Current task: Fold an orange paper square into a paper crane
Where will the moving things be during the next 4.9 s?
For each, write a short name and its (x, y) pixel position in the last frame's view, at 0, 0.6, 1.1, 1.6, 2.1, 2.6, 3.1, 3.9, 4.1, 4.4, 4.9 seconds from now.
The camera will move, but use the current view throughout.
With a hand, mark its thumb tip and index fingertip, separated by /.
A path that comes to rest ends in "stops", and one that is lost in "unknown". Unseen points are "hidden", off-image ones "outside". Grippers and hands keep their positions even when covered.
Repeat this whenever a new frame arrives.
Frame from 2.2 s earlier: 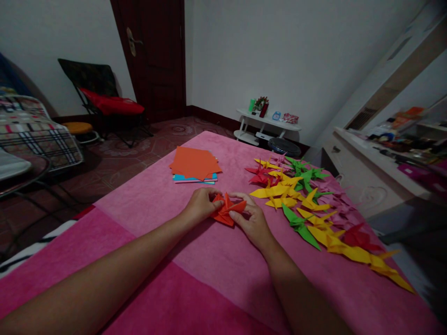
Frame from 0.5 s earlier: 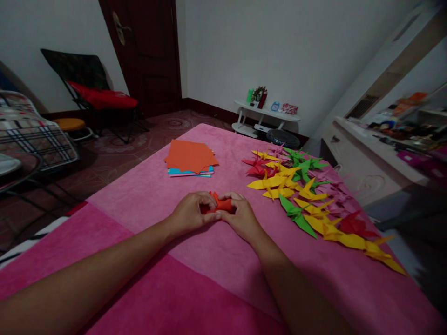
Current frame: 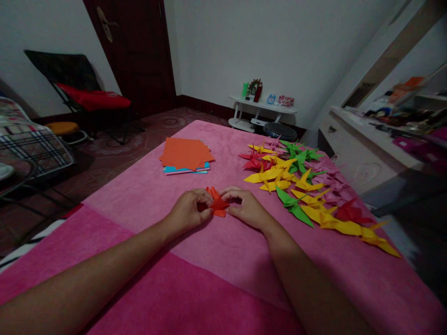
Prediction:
partly folded orange paper crane: (217, 202) (219, 203) (217, 206) (227, 188) (225, 190) (222, 198) (224, 202) (224, 206) (222, 210) stops
left hand: (211, 210)/(212, 213) (214, 214)/(214, 221) (216, 217)/(209, 180) (227, 190)/(214, 197) (223, 182)/(220, 201) (227, 192)/(226, 194) (227, 193)/(222, 183) (229, 199)/(227, 198) stops
right hand: (229, 209)/(221, 206) (225, 208)/(228, 216) (223, 216)/(225, 191) (228, 191)/(231, 194) (228, 191)/(232, 201) (228, 191)/(230, 187) (231, 193)/(231, 185) (229, 198)/(227, 186) (228, 199)/(224, 190) (229, 199)/(223, 192) (229, 194)/(223, 190)

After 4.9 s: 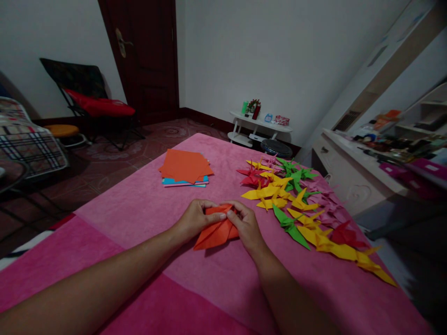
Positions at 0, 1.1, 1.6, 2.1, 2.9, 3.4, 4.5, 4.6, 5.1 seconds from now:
partly folded orange paper crane: (219, 228) (219, 233) (222, 238) (223, 218) (218, 223) (215, 226) (220, 237) (220, 237) (220, 226)
left hand: (227, 216)/(224, 217) (227, 217)/(222, 220) (231, 224)/(222, 232) (224, 208)/(222, 209) (224, 207)/(222, 210) (226, 208)/(222, 210) (229, 219)/(212, 225) (229, 219)/(214, 225) (223, 206)/(216, 214)
right hand: (227, 211)/(222, 206) (224, 212)/(223, 214) (230, 206)/(231, 221) (228, 207)/(230, 203) (227, 208)/(226, 210) (227, 209)/(224, 214) (227, 211)/(228, 218) (226, 211)/(228, 217) (221, 211)/(224, 217)

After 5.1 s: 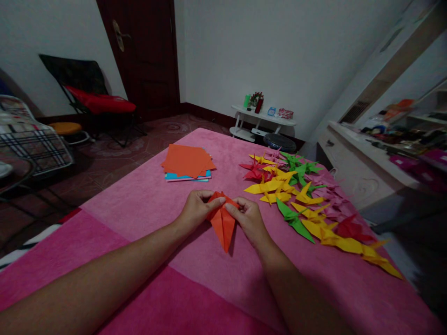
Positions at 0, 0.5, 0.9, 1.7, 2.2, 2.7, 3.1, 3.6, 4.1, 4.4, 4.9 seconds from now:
partly folded orange paper crane: (223, 220) (225, 222) (222, 222) (224, 213) (237, 213) (227, 208) (229, 209) (227, 212) (227, 214) (229, 220) (231, 202)
left hand: (226, 200)/(219, 208) (227, 203)/(221, 207) (222, 196)/(215, 208) (228, 213)/(225, 197) (236, 225)/(238, 211) (241, 245)/(242, 217) (231, 249)/(244, 216) (222, 248)/(220, 213) (204, 249)/(207, 213) (203, 228)/(203, 199) (232, 197)/(223, 208)
right hand: (225, 205)/(228, 211) (226, 210)/(227, 215) (224, 211)/(224, 215) (229, 203)/(230, 202) (235, 205)/(238, 212) (227, 208)/(227, 194) (209, 233)/(220, 202) (209, 236)/(222, 203) (232, 205)/(235, 197) (235, 211)/(241, 214) (240, 197)/(240, 199)

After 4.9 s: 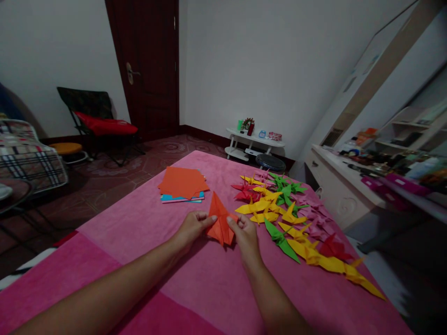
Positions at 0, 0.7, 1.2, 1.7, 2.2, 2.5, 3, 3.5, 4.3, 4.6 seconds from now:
partly folded orange paper crane: (220, 222) (218, 230) (214, 234) (218, 225) (224, 222) (227, 224) (216, 220) (216, 227) (223, 235) (223, 235)
left hand: (220, 218)/(213, 228) (220, 223)/(220, 227) (219, 223)/(216, 228) (209, 210)/(211, 229) (206, 213)/(207, 203) (219, 239)/(230, 233) (208, 217)/(213, 217) (208, 211)/(210, 207) (211, 244)/(217, 241) (209, 240)/(224, 237)
right hand: (228, 218)/(229, 220) (219, 224)/(221, 225) (213, 238)/(218, 221) (222, 225)/(230, 214) (232, 218)/(239, 213) (229, 220)/(236, 215) (242, 210)/(237, 215) (227, 222)/(231, 219) (230, 253)/(221, 237) (227, 252)/(221, 238)

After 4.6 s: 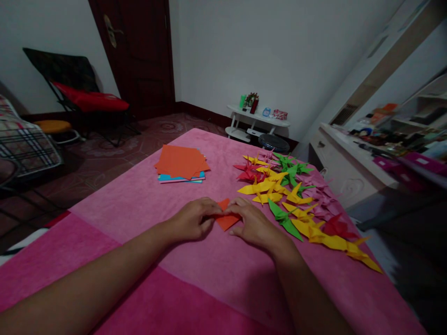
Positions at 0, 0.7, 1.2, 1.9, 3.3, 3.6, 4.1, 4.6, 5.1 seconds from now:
partly folded orange paper crane: (226, 215) (229, 214) (235, 220) (232, 221) (232, 220) (233, 221) (234, 220) (232, 223) (234, 218)
left hand: (211, 220)/(226, 217) (215, 222)/(226, 223) (217, 230)/(230, 227) (220, 236)/(227, 233) (220, 237)/(228, 232) (223, 237)/(225, 237) (227, 240)/(228, 243) (227, 225)/(231, 216) (227, 225)/(228, 204)
right hand: (230, 231)/(224, 218) (243, 215)/(235, 218) (247, 240)/(242, 222) (245, 227)/(242, 229) (243, 222)/(245, 229) (243, 223)/(245, 228) (245, 222)/(249, 224) (244, 223)/(245, 216) (244, 219)/(248, 213)

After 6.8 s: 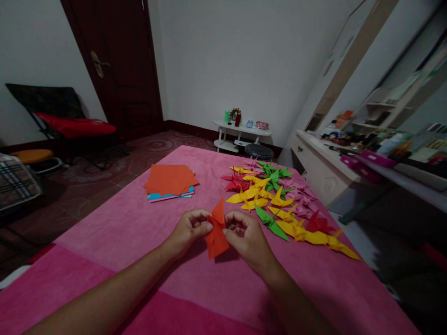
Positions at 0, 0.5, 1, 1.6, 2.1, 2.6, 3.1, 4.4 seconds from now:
partly folded orange paper crane: (217, 232) (219, 235) (210, 240) (205, 237) (210, 243) (215, 245) (218, 239) (214, 239)
left hand: (215, 228)/(213, 224) (216, 228)/(216, 224) (213, 230)/(216, 230) (216, 227)/(218, 225) (220, 235)/(224, 228) (216, 238)/(218, 242) (218, 268)/(219, 252) (205, 245)/(205, 250)
right hand: (224, 232)/(222, 228) (228, 222)/(224, 224) (228, 228)/(232, 230) (221, 221)/(226, 228) (224, 229)/(226, 222) (230, 240)/(220, 243) (233, 243)/(222, 247) (224, 237)/(222, 239)

